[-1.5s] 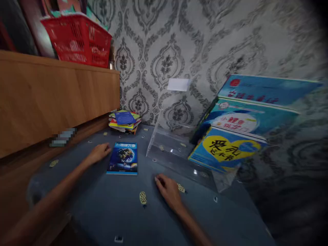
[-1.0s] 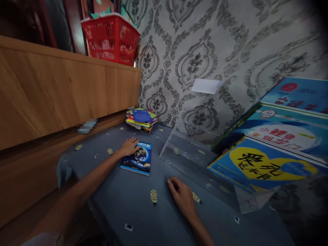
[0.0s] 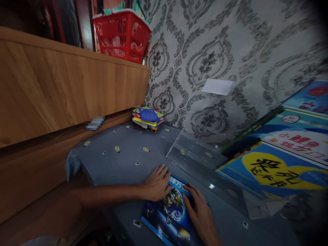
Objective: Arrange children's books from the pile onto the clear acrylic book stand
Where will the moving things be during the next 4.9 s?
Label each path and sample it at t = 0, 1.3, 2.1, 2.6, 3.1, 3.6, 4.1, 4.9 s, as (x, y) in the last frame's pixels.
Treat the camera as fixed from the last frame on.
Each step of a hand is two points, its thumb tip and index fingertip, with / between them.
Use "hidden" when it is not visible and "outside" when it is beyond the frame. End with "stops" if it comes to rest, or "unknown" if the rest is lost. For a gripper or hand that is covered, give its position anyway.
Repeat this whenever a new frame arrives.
blue book with Earth cover: (171, 208) (194, 234) (189, 229) (189, 228) (191, 228) stops
left hand: (172, 188)/(171, 173) (195, 199)/(193, 196) (184, 184)/(191, 185) (181, 185)/(187, 189) (184, 190)/(189, 192) (184, 189)/(190, 190) (183, 190)/(190, 192) (209, 223)/(221, 230)
right hand: (183, 194)/(182, 187) (209, 206)/(202, 198) (200, 206)/(195, 197) (196, 208)/(192, 196) (190, 207)/(187, 193) (215, 221)/(209, 209) (221, 222)/(211, 211) (225, 224)/(215, 206)

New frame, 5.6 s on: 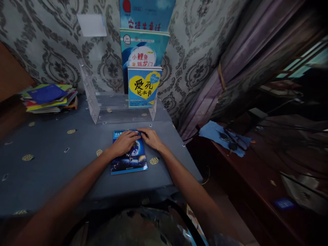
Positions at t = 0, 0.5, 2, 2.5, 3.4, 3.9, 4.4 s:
blue book with Earth cover: (129, 150) (127, 143) (127, 141) (128, 137) stops
left hand: (134, 141)/(142, 138) (133, 134)/(141, 132) (139, 162)/(143, 149) (139, 154)/(143, 150) (127, 143)/(131, 142) (114, 133)/(119, 130) (110, 132)/(117, 126)
right hand: (142, 134)/(135, 130) (142, 133)/(136, 127) (140, 137)/(135, 130) (140, 137)/(135, 131) (139, 140)/(135, 135) (132, 163)/(125, 158) (117, 148)/(111, 145)

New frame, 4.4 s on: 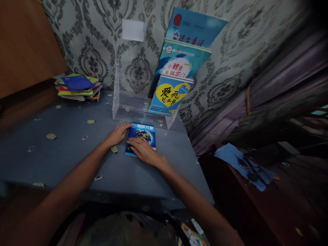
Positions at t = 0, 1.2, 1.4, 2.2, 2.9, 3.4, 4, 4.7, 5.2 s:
blue book with Earth cover: (141, 139) (142, 140) (141, 140) (142, 140) (148, 130) (139, 145) stops
left hand: (126, 130)/(133, 125) (120, 160)/(131, 157) (122, 159)/(131, 157) (132, 144)/(133, 136) (147, 145)/(149, 133) (146, 150)/(150, 147) (124, 126)/(131, 124) (124, 130)/(131, 127) (126, 130)/(132, 127)
right hand: (131, 147)/(125, 143) (133, 130)/(130, 127) (132, 140)/(128, 135) (145, 154)/(144, 145) (158, 137)/(144, 133) (154, 141)/(155, 133) (135, 141)/(132, 135) (133, 137)/(130, 131) (146, 136)/(143, 132)

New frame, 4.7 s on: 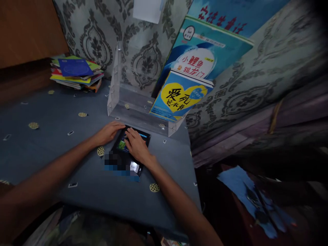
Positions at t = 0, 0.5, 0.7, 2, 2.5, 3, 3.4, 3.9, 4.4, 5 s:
blue book with Earth cover: (129, 151) (129, 149) (130, 150) (127, 150) (127, 150) (127, 152) (129, 154) (129, 150) (129, 151) (117, 154)
left hand: (117, 130)/(126, 128) (119, 130)/(127, 128) (120, 130)/(128, 129) (123, 135)/(128, 129) (121, 138)/(128, 135) (118, 185)/(130, 177) (107, 169)/(114, 163) (126, 144)/(130, 137) (131, 137)/(134, 132) (143, 167)/(138, 146)
right hand: (125, 140)/(124, 132) (140, 141)/(138, 135) (121, 147)/(119, 140) (110, 170)/(103, 162) (128, 183)/(122, 173) (134, 183)/(129, 180) (137, 176)/(132, 174) (141, 144)/(141, 138) (143, 140)/(143, 134) (142, 141)/(139, 139)

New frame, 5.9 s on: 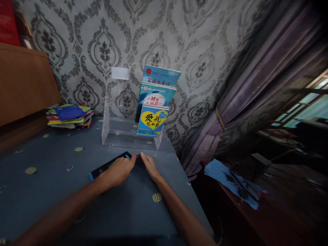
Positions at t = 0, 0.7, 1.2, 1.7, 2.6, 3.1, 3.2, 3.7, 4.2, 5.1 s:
blue book with Earth cover: (113, 169) (124, 162) (126, 169) (123, 171) (121, 175) (124, 176) (124, 175) (118, 180) (116, 180) (112, 168)
left hand: (126, 167)/(136, 158) (119, 141)/(122, 140) (119, 153)/(123, 147) (128, 157)/(128, 156) (135, 165)/(135, 167) (137, 166)/(131, 170) (136, 166)/(130, 170) (126, 156)/(126, 157) (137, 181)/(134, 163) (133, 177)/(138, 169)
right hand: (141, 152)/(133, 157) (140, 154)/(137, 156) (140, 154)/(138, 159) (137, 155)/(134, 158) (138, 153)/(132, 159) (137, 156)/(131, 158) (135, 158)/(131, 157) (131, 170)/(129, 168) (143, 157)/(145, 160) (138, 159)/(136, 162)

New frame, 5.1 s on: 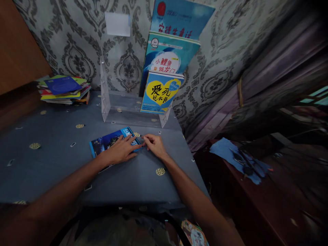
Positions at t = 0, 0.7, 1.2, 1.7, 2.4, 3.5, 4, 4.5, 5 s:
blue book with Earth cover: (115, 146) (117, 150) (127, 148) (127, 148) (127, 140) (127, 141) (132, 135) (141, 128) (139, 132)
left hand: (137, 154)/(142, 147) (122, 141)/(126, 136) (123, 138)/(122, 135) (137, 174)/(145, 154) (139, 160)/(142, 157) (120, 128)/(119, 123) (124, 124)/(124, 120) (127, 125)/(129, 126) (128, 130)/(131, 131)
right hand: (143, 137)/(141, 140) (140, 139)/(138, 145) (141, 139)/(137, 136) (143, 140)/(138, 136) (143, 137)/(139, 138) (140, 142)/(138, 140) (147, 132)/(145, 132) (156, 131)/(153, 131) (156, 135)/(152, 134)

